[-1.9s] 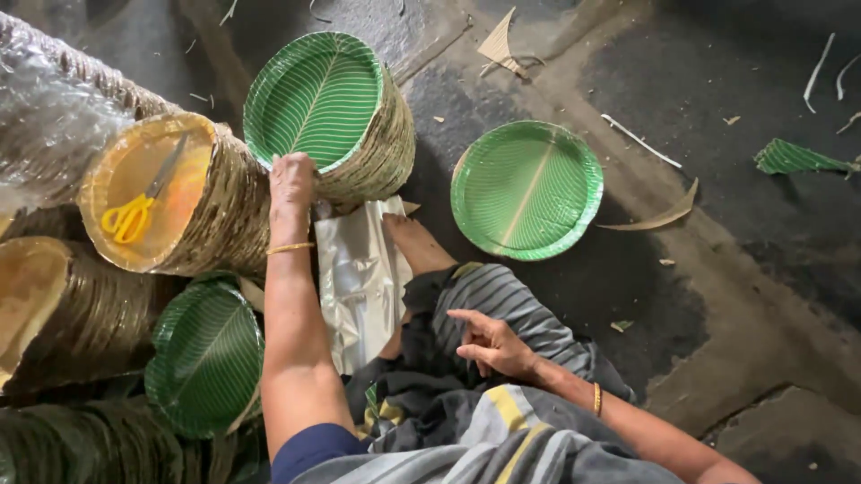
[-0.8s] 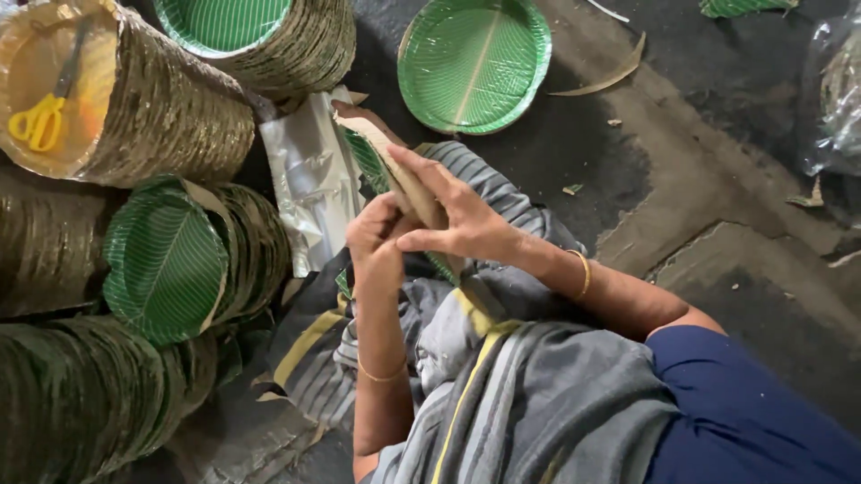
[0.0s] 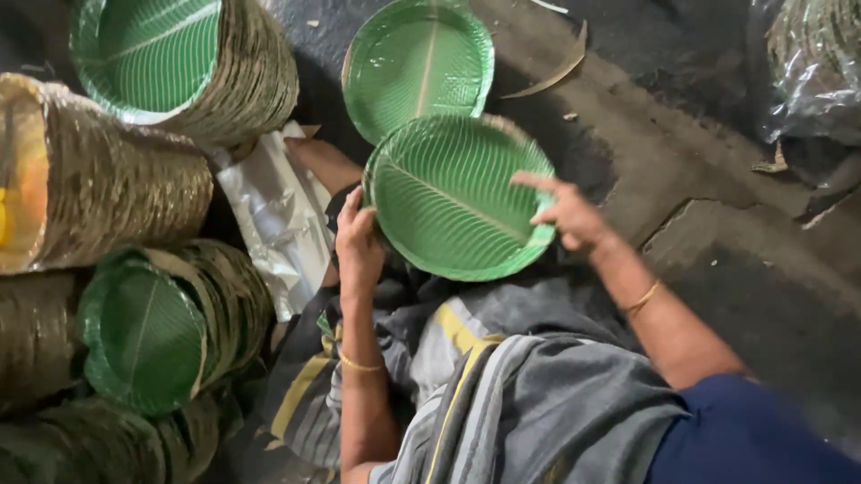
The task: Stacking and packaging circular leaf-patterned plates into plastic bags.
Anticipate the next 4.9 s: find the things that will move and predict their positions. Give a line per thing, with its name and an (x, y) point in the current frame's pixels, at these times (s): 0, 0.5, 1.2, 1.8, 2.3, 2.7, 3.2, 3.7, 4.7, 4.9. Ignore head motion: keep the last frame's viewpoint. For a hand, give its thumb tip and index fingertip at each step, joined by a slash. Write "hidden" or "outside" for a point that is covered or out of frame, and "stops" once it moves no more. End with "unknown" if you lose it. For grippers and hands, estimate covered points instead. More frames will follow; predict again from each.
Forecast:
stack of green leaf-patterned plates: (460, 196) (733, 89) (639, 101) (422, 214) (414, 213) (408, 231) (424, 219) (410, 245) (396, 251) (397, 250)
green leaf-patterned plate: (418, 67) (418, 84) (415, 81) (374, 219) (273, 225) (391, 87) stops
bunch of green leaf-patterned plates: (145, 40) (145, 40) (145, 40) (145, 40) (145, 40) (145, 40) (145, 40) (145, 40) (112, 35) (133, 42)
left hand: (371, 231)/(380, 202) (424, 165)/(423, 162) (417, 139)/(416, 133) (422, 244)/(417, 247) (321, 275)/(286, 286) (417, 182)/(376, 121) (465, 218)/(430, 183) (411, 217)/(371, 192) (141, 68)/(143, 58) (190, 84)/(197, 82)
right hand: (537, 226)/(515, 184) (742, 166)/(807, 113) (684, 170)/(721, 110) (420, 241)/(418, 176) (495, 209)/(470, 143) (489, 222)/(458, 201) (478, 221)/(462, 206) (464, 247)/(440, 217) (463, 251)/(450, 225) (463, 251)/(450, 225)

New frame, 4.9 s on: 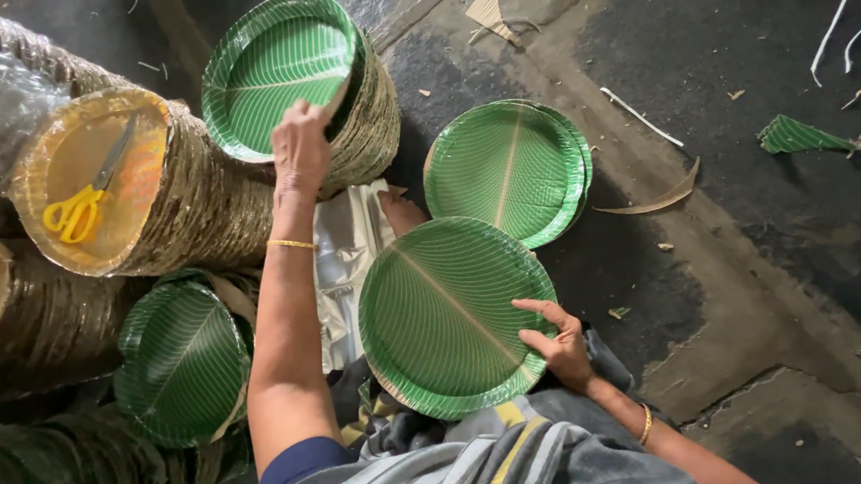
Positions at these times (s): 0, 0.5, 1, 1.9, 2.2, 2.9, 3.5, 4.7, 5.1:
stack of green leaf-patterned plates: (459, 316) (459, 316) (457, 317) (458, 311) (461, 279) (478, 268) (476, 267) (408, 331) (399, 338)
bunch of green leaf-patterned plates: (280, 78) (281, 76) (268, 72) (234, 68) (470, 274) (484, 257) (482, 259) (393, 354) (378, 365)
left hand: (313, 121)/(319, 121) (316, 117)/(312, 106) (313, 110)/(314, 104) (214, 108)/(178, 105) (507, 374)/(509, 356) (510, 391)/(511, 372) (506, 397)/(506, 401) (405, 395)/(399, 376) (417, 402)/(409, 394)
right hand: (524, 335)/(517, 306) (523, 334)/(516, 305) (522, 334)/(516, 308) (524, 327)/(516, 301) (542, 283)/(531, 272) (599, 265)/(578, 247) (597, 256)/(576, 239) (423, 404)/(422, 338) (423, 441)/(416, 358)

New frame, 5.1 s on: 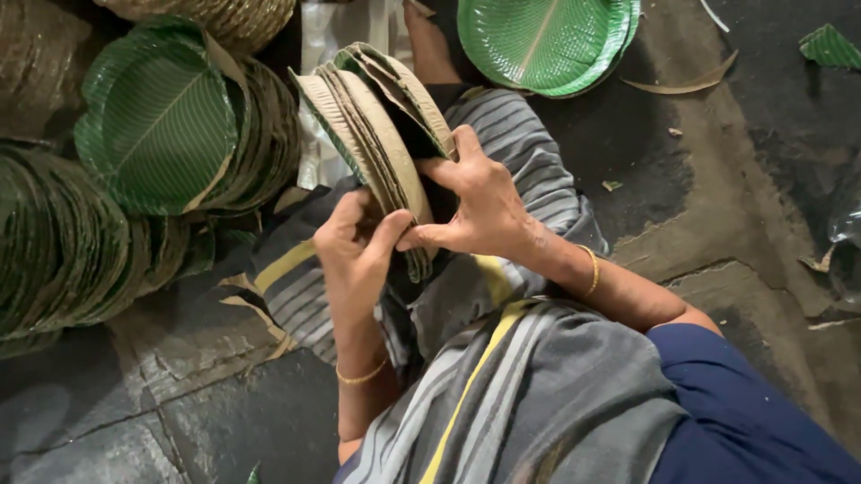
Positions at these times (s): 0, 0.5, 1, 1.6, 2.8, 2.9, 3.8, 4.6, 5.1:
stack of green leaf-patterned plates: (397, 134) (393, 139) (389, 133) (397, 142) (512, 128) (511, 113) (542, 136) (549, 146) (515, 187)
bunch of green leaf-patterned plates: (366, 161) (364, 166) (353, 161) (371, 168) (512, 128) (511, 113) (542, 136) (549, 146) (515, 187)
left hand: (401, 211)/(393, 203) (387, 210)/(387, 210) (380, 217)/(368, 217) (383, 210)/(375, 209) (433, 111)/(390, 89) (427, 105)/(411, 97) (469, 102)/(460, 100) (466, 106)/(461, 100) (450, 128)/(444, 137)
right hand: (401, 247)/(410, 163) (410, 225)/(418, 169) (407, 236)/(408, 165) (427, 210)/(432, 179) (598, 93)/(613, 45) (597, 83)/(591, 79) (484, 186)/(495, 105) (475, 206)/(476, 128) (459, 233)/(462, 164)

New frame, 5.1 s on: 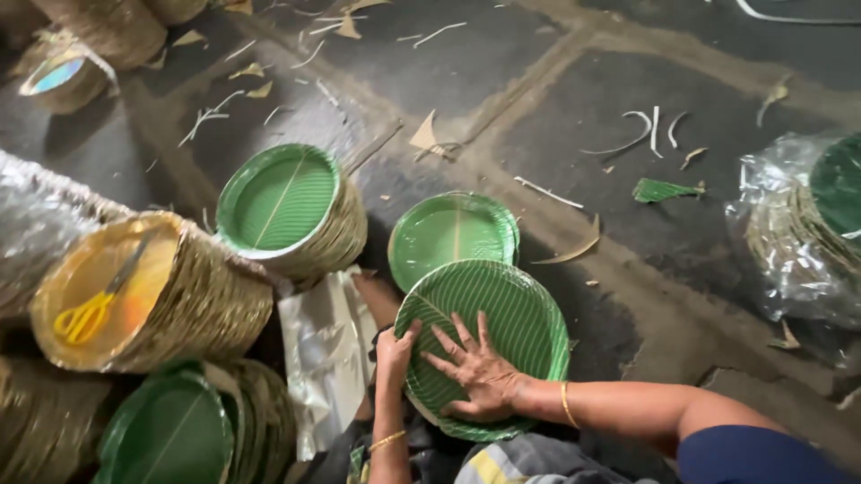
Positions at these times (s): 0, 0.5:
stack of green leaf-patterned plates: (482, 350) (487, 323)
bunch of green leaf-patterned plates: (482, 350) (487, 323)
right hand: (447, 407)/(427, 347) (449, 366)/(444, 308)

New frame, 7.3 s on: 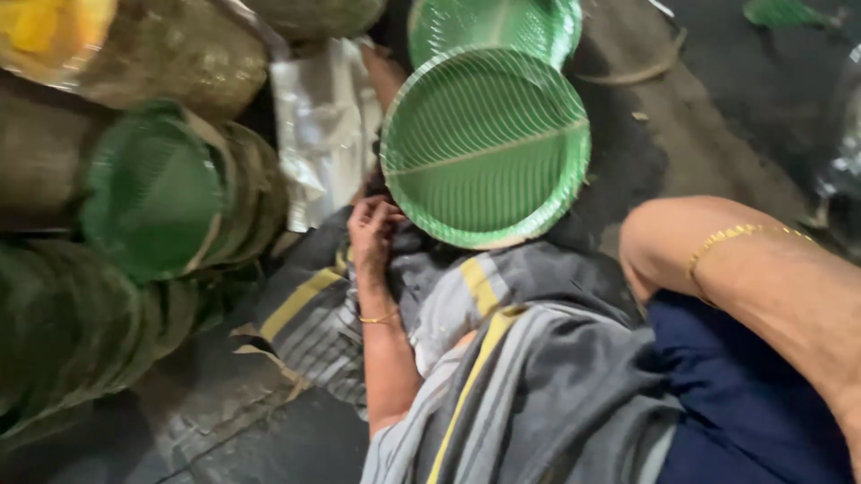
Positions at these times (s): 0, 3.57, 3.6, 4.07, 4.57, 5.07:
clear plastic bag: (323, 132) (323, 132) (323, 132) (289, 167) (288, 167) (259, 176)
left hand: (379, 203)/(383, 197) (300, 181)/(304, 177) (308, 183)/(313, 181) (331, 188)/(315, 174) (382, 194)/(366, 182) (269, 154)/(273, 146)

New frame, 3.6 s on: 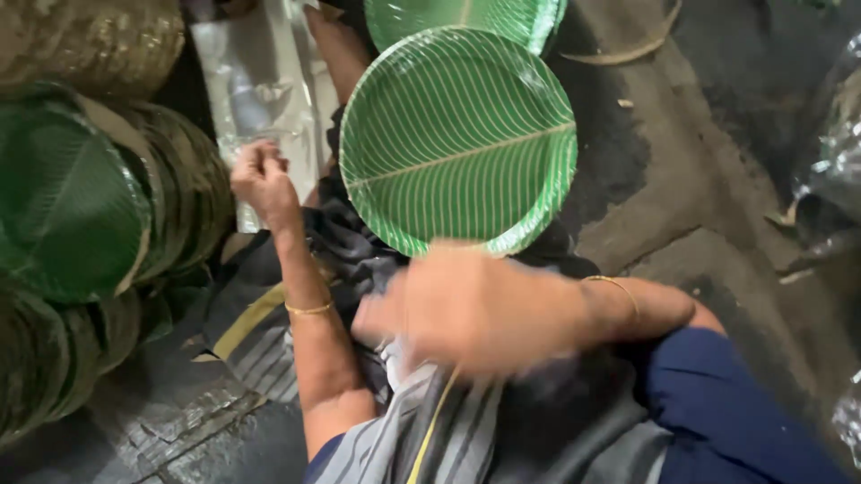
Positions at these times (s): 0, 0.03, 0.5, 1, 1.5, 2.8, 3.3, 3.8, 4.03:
clear plastic bag: (266, 101) (266, 101) (269, 132) (265, 131) (240, 142) (305, 142) (366, 134) (439, 100) (444, 102)
left hand: (273, 148)/(278, 144) (281, 151)/(287, 149) (304, 158)/(285, 140) (360, 169)/(344, 155) (237, 114)/(242, 104) (402, 178)/(403, 166) (433, 187)/(431, 180) (423, 158)/(416, 145) (412, 150)/(406, 150)
right hand: (392, 295)/(429, 306) (394, 294)/(402, 273) (434, 231)/(430, 167) (436, 225)/(431, 164) (422, 220)/(416, 162) (441, 98)/(434, 116) (418, 137)/(424, 130) (422, 133)/(431, 144) (433, 132)/(436, 153)

